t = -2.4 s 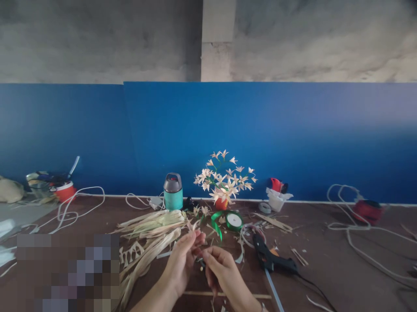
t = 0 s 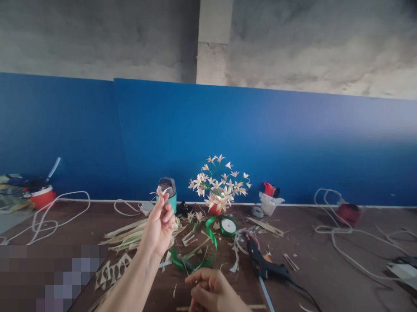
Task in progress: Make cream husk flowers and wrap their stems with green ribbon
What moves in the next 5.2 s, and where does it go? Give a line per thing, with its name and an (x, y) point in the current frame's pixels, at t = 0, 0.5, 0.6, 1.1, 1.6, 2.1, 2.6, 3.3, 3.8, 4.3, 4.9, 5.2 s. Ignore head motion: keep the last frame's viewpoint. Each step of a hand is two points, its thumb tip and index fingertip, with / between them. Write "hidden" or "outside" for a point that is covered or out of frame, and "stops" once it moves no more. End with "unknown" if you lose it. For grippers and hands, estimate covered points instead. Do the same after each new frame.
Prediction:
cream husk flower: (162, 193) (145, 202) (143, 204) (123, 208) (120, 211) (131, 211) (139, 219) (123, 232) (122, 238) (127, 235) (129, 228) (132, 226)
black-handled scissors: (191, 269) (191, 269) (201, 280) (205, 288) (212, 282) (211, 260) (217, 258) (218, 258) (217, 259) (216, 261) (217, 257) (220, 257)
left hand: (165, 198)/(168, 195) (157, 199)/(154, 205) (156, 200)/(152, 207) (143, 202)/(136, 215) (142, 203)/(135, 216) (151, 206)/(145, 219) (160, 208)/(156, 220) (207, 235)/(200, 249) (207, 236)/(201, 251) stops
right hand: (191, 291)/(188, 283) (215, 268)/(211, 271) (215, 279)/(209, 276) (223, 294)/(208, 278) (220, 269)/(211, 277) (207, 250)/(204, 261) (208, 251)/(210, 263) (203, 259)/(206, 267) (200, 263)/(207, 270) (198, 265)/(208, 275) (203, 260)/(205, 268) (205, 260)/(207, 270)

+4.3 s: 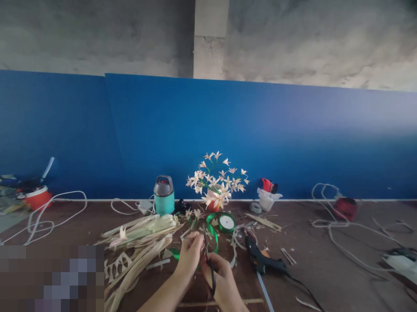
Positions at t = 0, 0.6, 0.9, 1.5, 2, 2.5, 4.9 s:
cream husk flower: (123, 234) (125, 227) (129, 225) (136, 225) (137, 222) (156, 189) (158, 200)
left hand: (206, 234)/(197, 248) (203, 236)/(199, 249) (204, 235)/(200, 249) (204, 238)/(199, 250) (200, 233)/(194, 245) (208, 239)/(200, 248) (165, 209)/(166, 204)
right hand: (196, 262)/(206, 271) (200, 257)/(203, 264) (203, 258)/(205, 266) (203, 257)/(205, 266) (200, 260)/(206, 265) (214, 281)/(215, 269) unknown

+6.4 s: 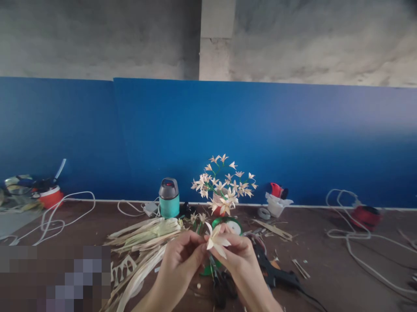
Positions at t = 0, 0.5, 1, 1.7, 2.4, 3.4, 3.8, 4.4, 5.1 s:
cream husk flower: (216, 239) (204, 223) (209, 228) (214, 235) (216, 238) stops
black hot glue gun: (272, 272) (269, 268) (268, 254) (234, 272) stops
left hand: (210, 245)/(205, 256) (205, 234)/(202, 243) (205, 237)/(206, 239) (205, 246)/(207, 247) (202, 252)/(208, 254) (201, 251)/(207, 254) (201, 252)/(207, 254) (201, 252)/(207, 256) (202, 252)/(208, 258)
right hand: (209, 246)/(211, 255) (293, 279)/(274, 262) (272, 263)/(265, 256) (229, 275)/(230, 279) (229, 277)/(229, 280) (234, 282)/(233, 282) (233, 280)/(233, 281) (233, 280)/(235, 282) (233, 284)/(234, 283)

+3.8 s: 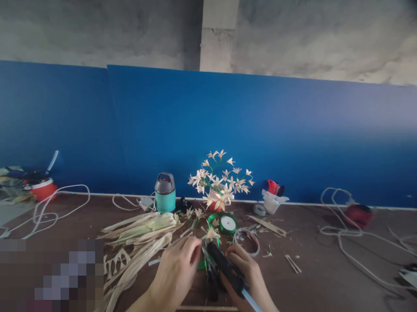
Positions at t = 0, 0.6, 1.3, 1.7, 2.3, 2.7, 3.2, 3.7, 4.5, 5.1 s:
cream husk flower: (210, 235) (211, 234) (212, 234) (218, 236) (199, 215) (194, 210) (193, 210) (198, 219) (185, 204) (197, 211)
black hot glue gun: (227, 269) (227, 269) (227, 269) (240, 259) (254, 258) (260, 258) (266, 267) stops
green satin ribbon: (218, 240) (218, 240) (218, 240) (218, 240) (218, 240) (218, 240) (215, 227) (211, 240) (203, 223) (207, 241)
left hand: (195, 247)/(201, 249) (196, 247)/(201, 250) (196, 247)/(202, 252) (203, 246)/(204, 251) (194, 230)/(191, 239) (189, 224)/(186, 233) (188, 223)/(185, 232) (194, 233)/(193, 238) (185, 223)/(187, 218) (194, 227)/(192, 228)
right hand: (226, 274)/(226, 275) (227, 274)/(228, 276) (226, 277)/(227, 277) (223, 259)/(229, 273) unknown

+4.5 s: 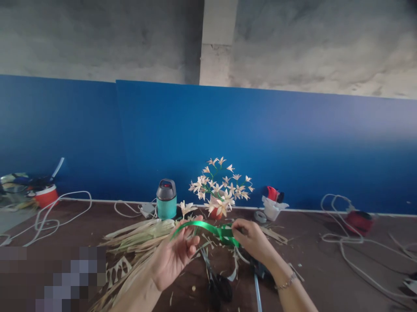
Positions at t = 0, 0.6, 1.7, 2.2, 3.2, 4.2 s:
cream husk flower: (186, 210) (198, 217) (202, 222) (207, 227) (206, 228) (205, 236)
green satin ribbon: (205, 226) (210, 242) (207, 235) (206, 236) (206, 237) (205, 248)
left hand: (187, 229)/(189, 224) (196, 233)/(194, 234) (202, 239)/(198, 247) (208, 242)/(199, 250) (205, 244)/(200, 253) (202, 245)/(197, 260)
right hand: (234, 231)/(234, 237) (224, 238)/(218, 233) (209, 236)/(209, 244) (207, 236)/(213, 253) (207, 238)/(208, 249) (205, 250)/(212, 250)

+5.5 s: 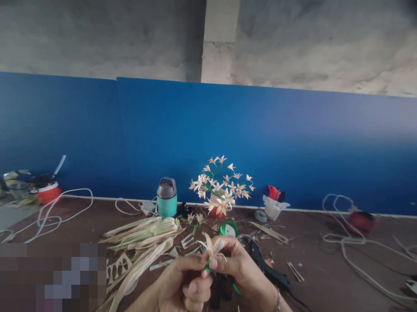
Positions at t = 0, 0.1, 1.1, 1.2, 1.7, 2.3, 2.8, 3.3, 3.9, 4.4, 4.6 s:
cream husk flower: (210, 247) (210, 247) (210, 234) (210, 234) (208, 234) (206, 236) (211, 263) (208, 249) (193, 231) (204, 256) (206, 258)
green satin ribbon: (208, 266) (208, 266) (208, 246) (208, 246) (206, 245) (218, 250) (229, 256) (226, 250) (209, 264) (216, 274) (214, 270)
left hand: (207, 261)/(202, 277) (207, 261)/(203, 276) (210, 244)/(206, 252) (211, 245)/(204, 253) (207, 246)/(202, 253) (207, 245)/(202, 254) (198, 265)/(205, 274) (204, 256)/(203, 262) (191, 241)/(192, 245) (197, 264)/(201, 268) (198, 264)/(201, 270)
right hand: (210, 263)/(211, 263) (210, 263)/(213, 263) (206, 244)/(209, 246) (206, 243)/(209, 247) (206, 246)/(209, 248) (208, 244)/(207, 249) (212, 257)/(215, 262) (210, 247)/(212, 257) (200, 263)/(196, 264) (202, 261)/(199, 273) (204, 259)/(201, 271)

